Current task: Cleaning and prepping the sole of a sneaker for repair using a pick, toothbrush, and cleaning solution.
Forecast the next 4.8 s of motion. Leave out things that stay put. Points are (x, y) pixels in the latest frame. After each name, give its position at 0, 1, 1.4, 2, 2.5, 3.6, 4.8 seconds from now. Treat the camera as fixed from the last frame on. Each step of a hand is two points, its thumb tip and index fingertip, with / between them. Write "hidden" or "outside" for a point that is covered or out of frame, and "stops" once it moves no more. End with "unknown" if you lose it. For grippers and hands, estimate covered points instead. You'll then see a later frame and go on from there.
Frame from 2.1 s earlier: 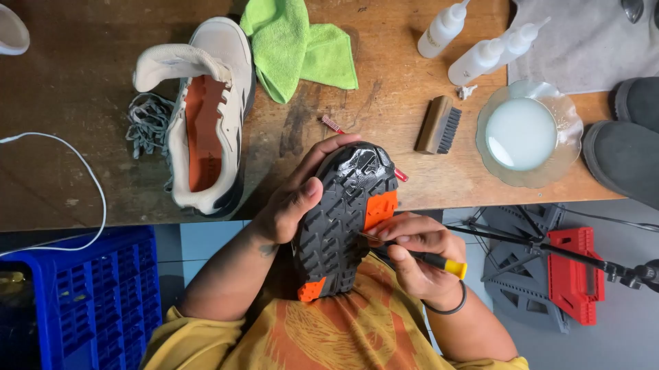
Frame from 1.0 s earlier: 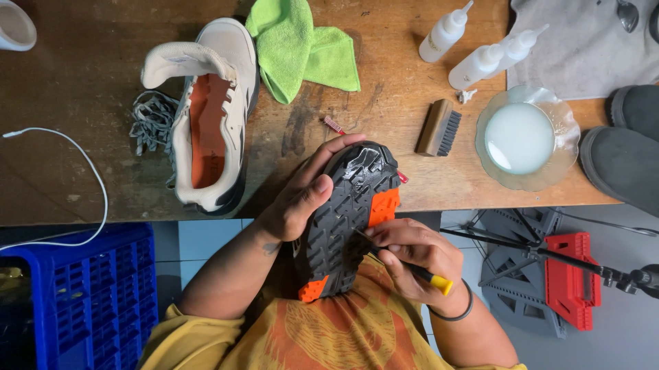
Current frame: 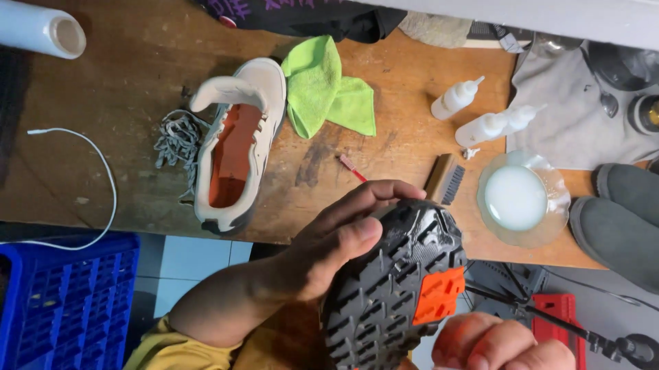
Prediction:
sneaker with black and orange sole: (391, 288) (385, 286) (383, 286) (328, 262) (340, 270) (366, 308) (377, 299)
yellow and black screwdriver pick: (448, 317) (399, 346) (418, 347) (458, 232) (482, 270) stops
red toothbrush: (358, 175) (358, 175) (358, 175) (358, 175) hidden (444, 261) (430, 248)
left hand: (374, 223)/(416, 195) (376, 212)/(409, 190) (373, 211)/(404, 189) (268, 198)/(334, 156) (289, 227)/(354, 161) (328, 257)/(395, 204) (368, 237)/(419, 198)
right hand: (499, 366)/outside (380, 368)/(414, 354) (401, 349)/(422, 345) (443, 229)/(461, 231) (393, 197)/(392, 190) (491, 225)/(487, 251) (482, 208)/(486, 231)

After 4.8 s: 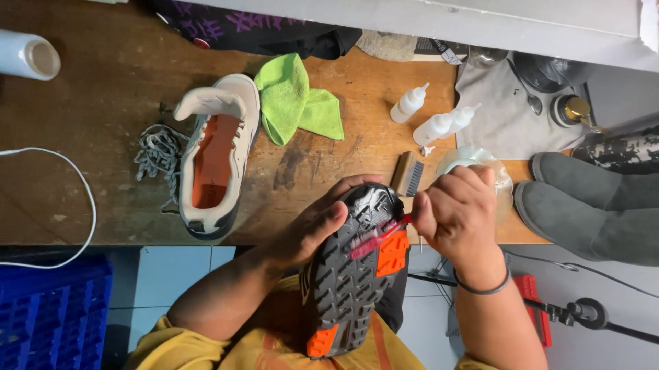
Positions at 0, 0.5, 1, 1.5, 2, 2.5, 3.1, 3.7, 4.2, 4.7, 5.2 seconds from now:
sneaker with black and orange sole: (354, 269) (359, 280) (358, 280) (352, 276) (356, 275) (353, 276) (352, 273) (361, 281) stops
red toothbrush: (396, 228) (387, 238) (382, 233) (385, 242) (379, 248) (400, 244) (411, 235) (413, 241) (429, 237) (389, 270) (376, 264)
left hand: (341, 214)/(382, 184) (351, 208)/(390, 188) (343, 203)/(382, 183) (339, 206)/(378, 185) (341, 202)/(380, 188) (331, 201)/(376, 189) (330, 207)/(371, 191) (340, 214)/(378, 198) (335, 215)/(374, 195) (333, 209)/(373, 187) (349, 206)/(383, 187)
right hand: (434, 188)/(441, 210) (426, 199)/(435, 213) (418, 184)/(434, 206) (424, 205)/(432, 228) (420, 205)/(438, 240) (437, 211)/(450, 245) (451, 209)/(461, 244) (443, 204)/(460, 242) (457, 208)/(476, 251) (427, 242)/(430, 263) (419, 235)/(424, 256)

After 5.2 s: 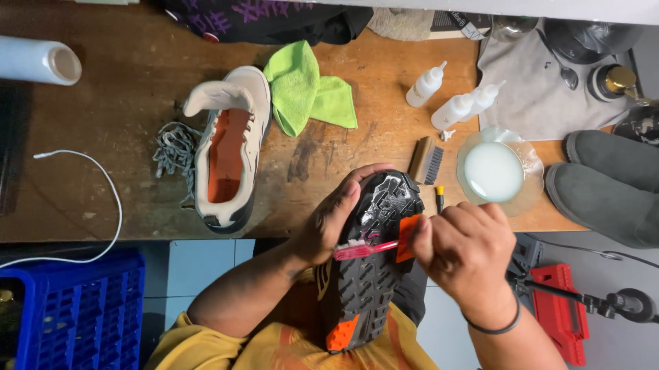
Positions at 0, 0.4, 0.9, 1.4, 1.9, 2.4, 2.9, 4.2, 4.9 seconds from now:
red toothbrush: (385, 247) (400, 230) (419, 222) (426, 213) (421, 222) (448, 230) (447, 248) (434, 229) (451, 225)
left hand: (356, 187)/(392, 166) (356, 185)/(391, 165) (357, 181)/(393, 162) (357, 177)/(393, 161) (353, 176)/(390, 162) (349, 196)/(394, 177) (351, 203)/(398, 184) (325, 193)/(371, 173) (328, 203)/(376, 177)
right hand: (431, 215)/(438, 238) (438, 208)/(444, 230) (449, 199)/(457, 224) (453, 193)/(463, 213) (457, 195)/(471, 233) (484, 203)/(497, 239) (492, 213)/(505, 249) (476, 201)/(476, 233) (490, 206)/(491, 236)

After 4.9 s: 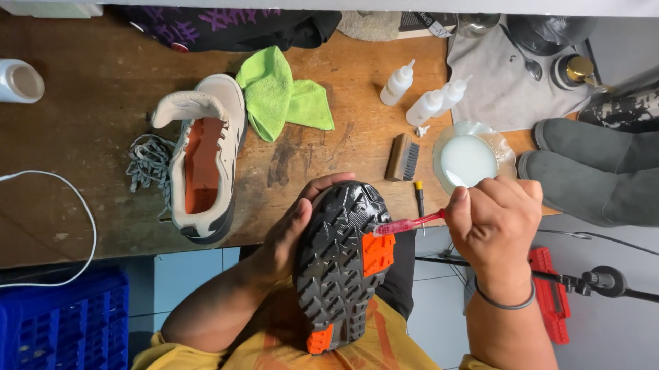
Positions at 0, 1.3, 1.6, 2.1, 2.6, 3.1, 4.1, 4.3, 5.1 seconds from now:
sneaker with black and orange sole: (341, 265) (326, 271) (334, 276) (341, 266) (352, 262) (346, 257) (296, 247) (298, 246) (302, 241)
red toothbrush: (426, 219) (455, 235) (404, 248) (410, 233) (424, 212) (412, 225) (499, 208) (496, 207) (517, 202)
left hand: (302, 206)/(349, 177) (281, 214)/(332, 192) (291, 218)/(343, 195) (305, 207)/(352, 185) (331, 195)/(377, 178) (320, 188)/(359, 167) (241, 202)/(250, 180) (241, 199)/(250, 178) (248, 202)/(250, 178)
right hand: (460, 197)/(465, 226) (493, 203)/(492, 243) (440, 207)/(446, 242) (447, 192)/(466, 226) (436, 172)/(481, 196) (434, 200)/(453, 223) (508, 212)/(508, 217) (505, 211)/(504, 217) (531, 212)/(532, 220)

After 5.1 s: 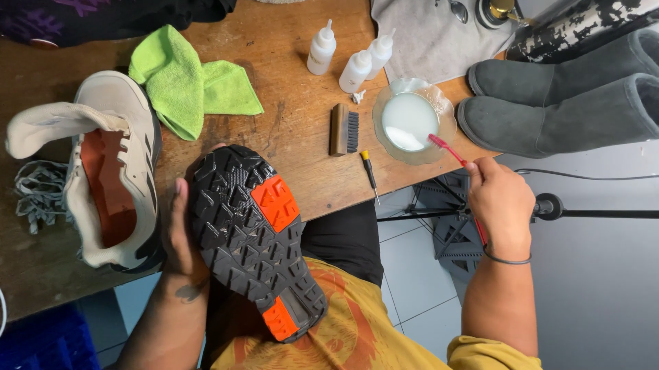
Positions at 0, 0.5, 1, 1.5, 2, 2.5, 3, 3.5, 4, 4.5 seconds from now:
sneaker with black and orange sole: (255, 242) (255, 241) (260, 240) (275, 244) (288, 260) (292, 267) (293, 262) (288, 257) (283, 256) (288, 259)
red toothbrush: (458, 157) (457, 164) (454, 170) (446, 174) (334, 206) (315, 228) (330, 230) (322, 236) (321, 226) (348, 218)
left hand: (185, 214)/(180, 187) (186, 208)/(185, 186) (186, 191)/(195, 171) (215, 172)/(251, 146) (245, 187)/(280, 152) (250, 189)/(285, 156) (249, 188)/(283, 157) (247, 183)/(279, 151) (237, 183)/(270, 151) (243, 187)/(278, 154)
right hand: (472, 164)/(474, 171) (469, 171)/(475, 178) (468, 173)/(475, 180) (469, 176)/(461, 182) (344, 201)/(346, 193) (329, 213)/(332, 204) (338, 222)/(344, 212) (330, 231)/(335, 217) (332, 219)/(335, 208) (358, 213)/(360, 206)

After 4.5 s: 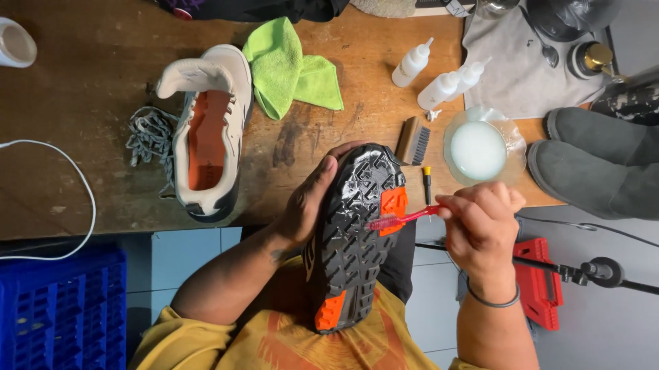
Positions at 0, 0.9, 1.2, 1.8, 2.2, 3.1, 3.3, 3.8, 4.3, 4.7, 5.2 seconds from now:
red toothbrush: (417, 215) (393, 231) (407, 230) (409, 242) (421, 232) (426, 228) (410, 237) (421, 236) (432, 201) (448, 211) (436, 220)
left hand: (335, 160)/(369, 140) (334, 171)/(372, 147) (334, 177)/(373, 152) (335, 183)/(375, 159) (334, 180)/(374, 153) (335, 174)/(371, 151) (328, 173)/(365, 149) (316, 167)/(354, 143) (318, 175)/(361, 152) (321, 167)/(366, 147) (328, 172)/(369, 139)
right hand: (430, 212)/(431, 207) (420, 215)/(422, 212) (440, 217)/(436, 216) (442, 226)/(435, 225) (445, 220)/(444, 219) (449, 217)/(446, 219) (439, 220)/(437, 221) (441, 225)/(436, 220) (451, 198)/(445, 197) (465, 204)/(452, 212) (470, 200)/(466, 218)

